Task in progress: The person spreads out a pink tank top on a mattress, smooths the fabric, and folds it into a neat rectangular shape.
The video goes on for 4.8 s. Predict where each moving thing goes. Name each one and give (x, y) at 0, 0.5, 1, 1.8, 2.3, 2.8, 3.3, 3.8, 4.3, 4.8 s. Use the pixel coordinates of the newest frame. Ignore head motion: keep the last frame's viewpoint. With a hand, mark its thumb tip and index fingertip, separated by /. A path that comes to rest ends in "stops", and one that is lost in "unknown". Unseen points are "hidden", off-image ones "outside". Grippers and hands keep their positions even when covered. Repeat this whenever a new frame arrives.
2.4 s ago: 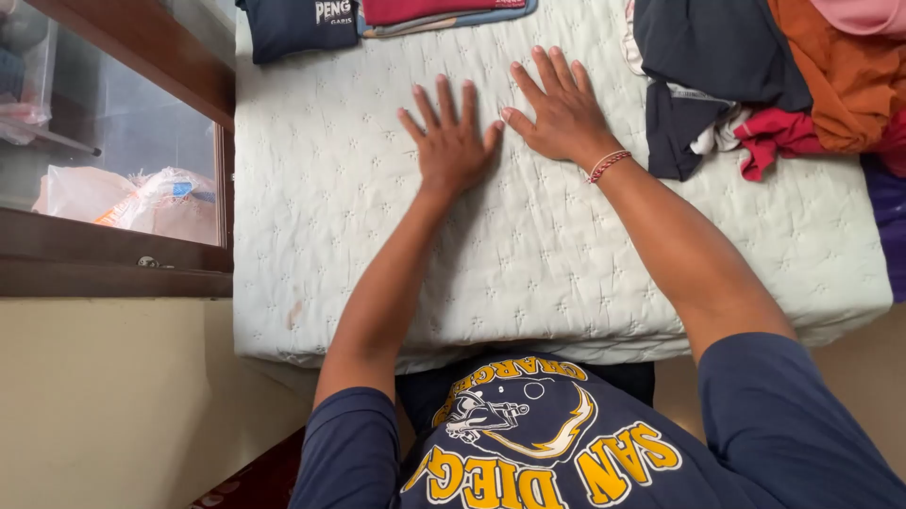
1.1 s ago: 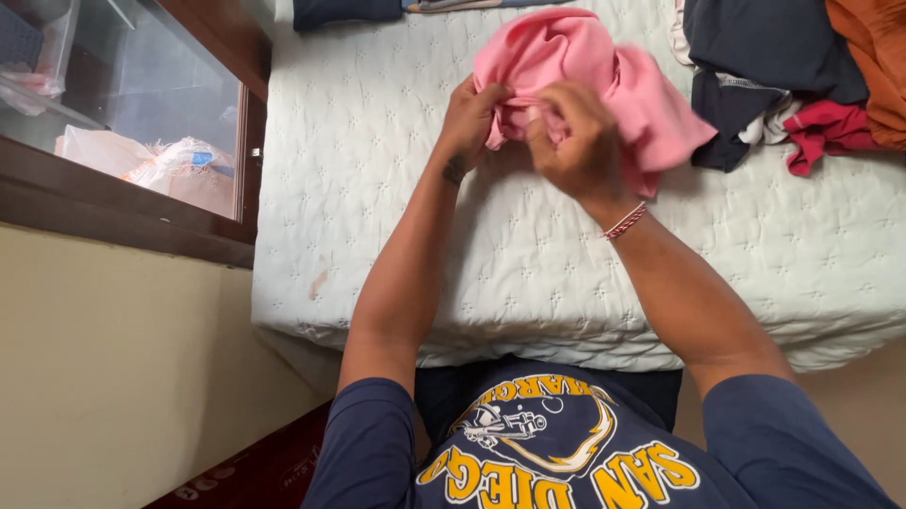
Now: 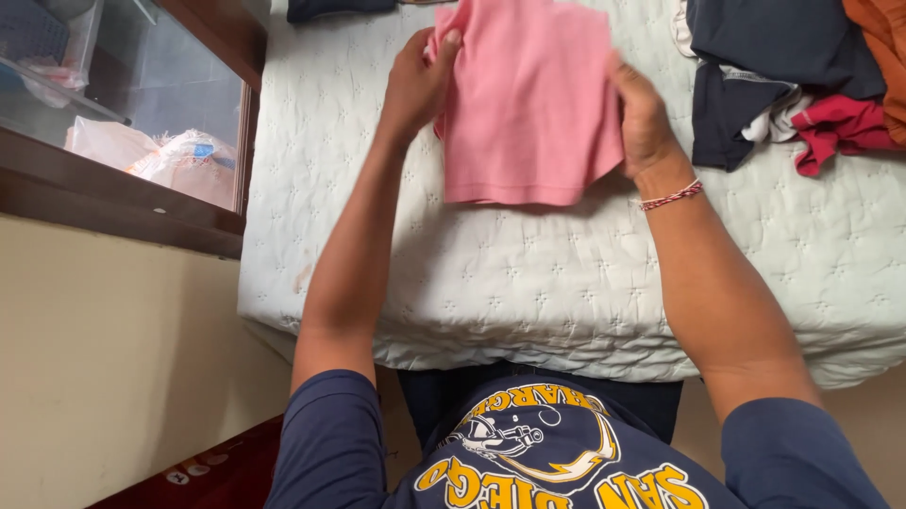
pink tank top: (524, 102) (512, 97) (501, 90) (506, 119) (538, 112) (497, 100) (507, 102) (504, 112) (436, 91) (436, 119)
left hand: (457, 33)/(459, 39) (453, 68)/(438, 120) (456, 90)/(402, 36) (477, 100)/(481, 111) (489, 101)/(509, 87) (460, 108)/(475, 76) (363, 66)/(395, 56) (387, 74)/(365, 112) (534, 160)/(528, 139) (286, 27)/(320, 61)
right hand: (611, 57)/(570, 51) (583, 82)/(580, 89) (530, 132)/(572, 86) (566, 105)/(602, 55) (626, 68)/(608, 54) (629, 56)/(631, 42) (686, 31)/(661, 27) (691, 33)/(666, 21) (578, 156)/(537, 126) (543, 148)/(561, 154)

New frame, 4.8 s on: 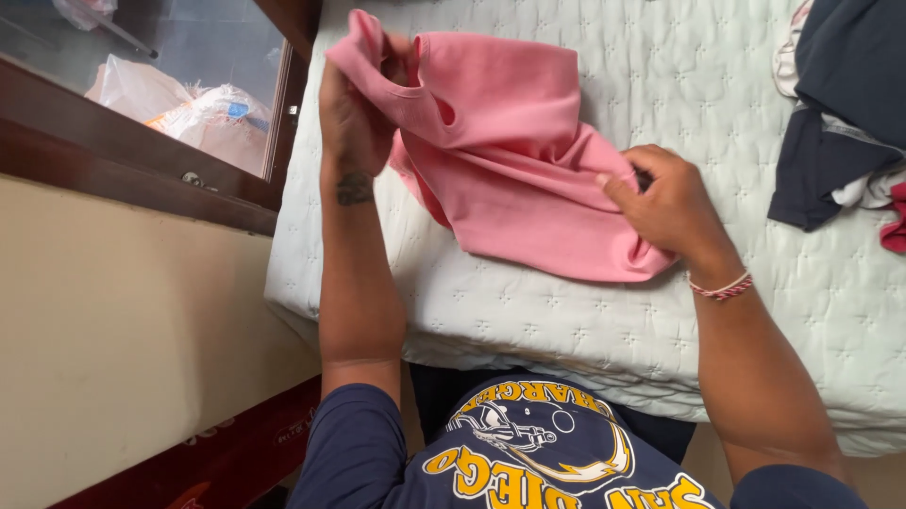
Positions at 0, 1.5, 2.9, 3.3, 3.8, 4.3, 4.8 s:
pink tank top: (510, 156) (512, 233) (569, 176) (588, 183) (521, 189) (524, 174) (525, 193)
left hand: (356, 22)/(385, 61) (468, 115)/(455, 87) (427, 43)/(429, 40) (490, 141)/(461, 56) (269, 70)/(273, 24) (262, 73)/(250, 40) (277, 63)/(268, 32)
right hand: (602, 178)/(621, 188) (597, 287)/(567, 277) (723, 114)/(729, 108) (758, 136)/(725, 106) (595, 218)/(600, 163) (709, 136)/(705, 119) (646, 148)/(644, 134)

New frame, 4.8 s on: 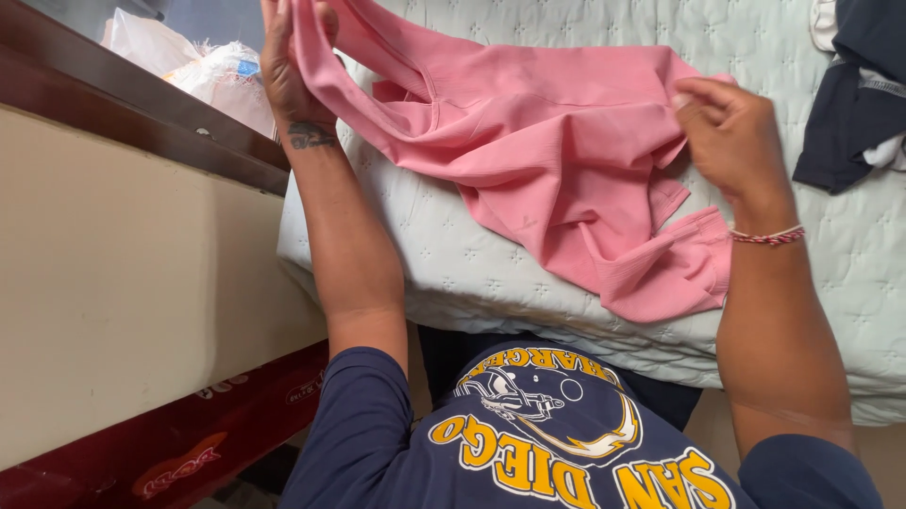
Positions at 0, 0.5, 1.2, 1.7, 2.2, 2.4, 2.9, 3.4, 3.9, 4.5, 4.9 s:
pink tank top: (545, 148) (582, 125) (553, 156) (575, 96) outside (564, 22) (547, 118) (551, 123) (565, 128) (563, 127) (562, 117)
left hand: (291, 4)/outside (295, 34)/outside (328, 194)/(351, 165) (408, 54)/(407, 73) outside (303, 12)/outside (290, 150)/(289, 126) (474, 218)/(463, 213) (515, 220)/(500, 223) (490, 250)/(470, 224) (505, 263)/(529, 245)
right hand: (675, 101)/(673, 87) (857, 42)/(878, 21) (750, 212)/(734, 189) (693, 143)/(679, 129) unknown

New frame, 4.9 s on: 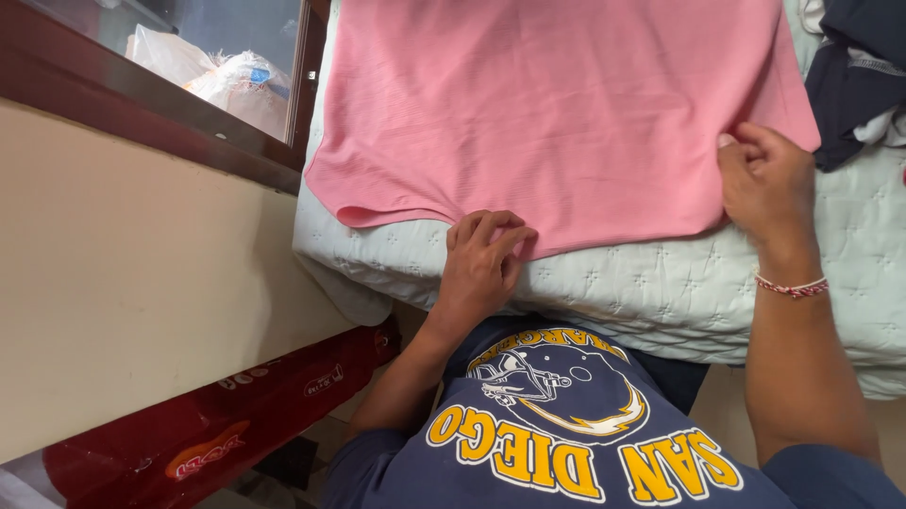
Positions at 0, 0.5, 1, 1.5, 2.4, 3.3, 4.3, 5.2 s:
pink tank top: (559, 113) (557, 111) (566, 121) (567, 122) (564, 122) (563, 121) (586, 126) (572, 111)
left hand: (509, 253)/(531, 235) (508, 255)/(528, 236) (513, 255)/(530, 237) (509, 257)/(531, 240) (508, 258)/(531, 238) (510, 257)/(529, 238) (405, 197)/(397, 173) (348, 24)/(355, 31)
right hand: (732, 142)/(735, 146) (765, 124)/(798, 141) unknown

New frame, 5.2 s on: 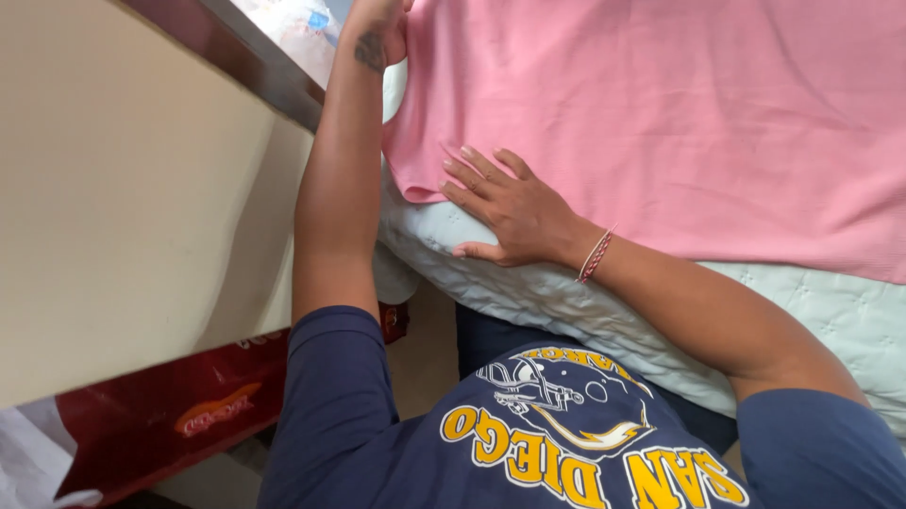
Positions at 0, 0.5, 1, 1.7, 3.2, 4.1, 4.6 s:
pink tank top: (658, 124) (668, 109) (657, 115) (645, 112) (645, 112) (645, 112) (652, 131)
right hand: (455, 257)/(441, 187) (461, 253)/(448, 181) (491, 210)/(492, 143) (699, 157)/(735, 93) (701, 40)/outside (720, 175)/(778, 115) unknown

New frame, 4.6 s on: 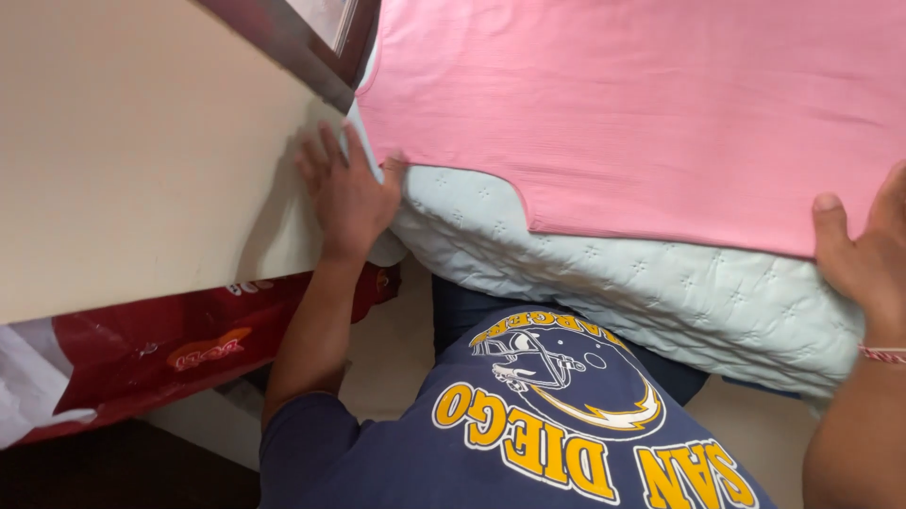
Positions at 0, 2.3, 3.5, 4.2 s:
pink tank top: (644, 106) (649, 27) (634, 13) (629, 2)
left hand: (409, 151)/(359, 113) (381, 12)/(377, 26) (383, 55)/(377, 46) (363, 42)/(361, 52)

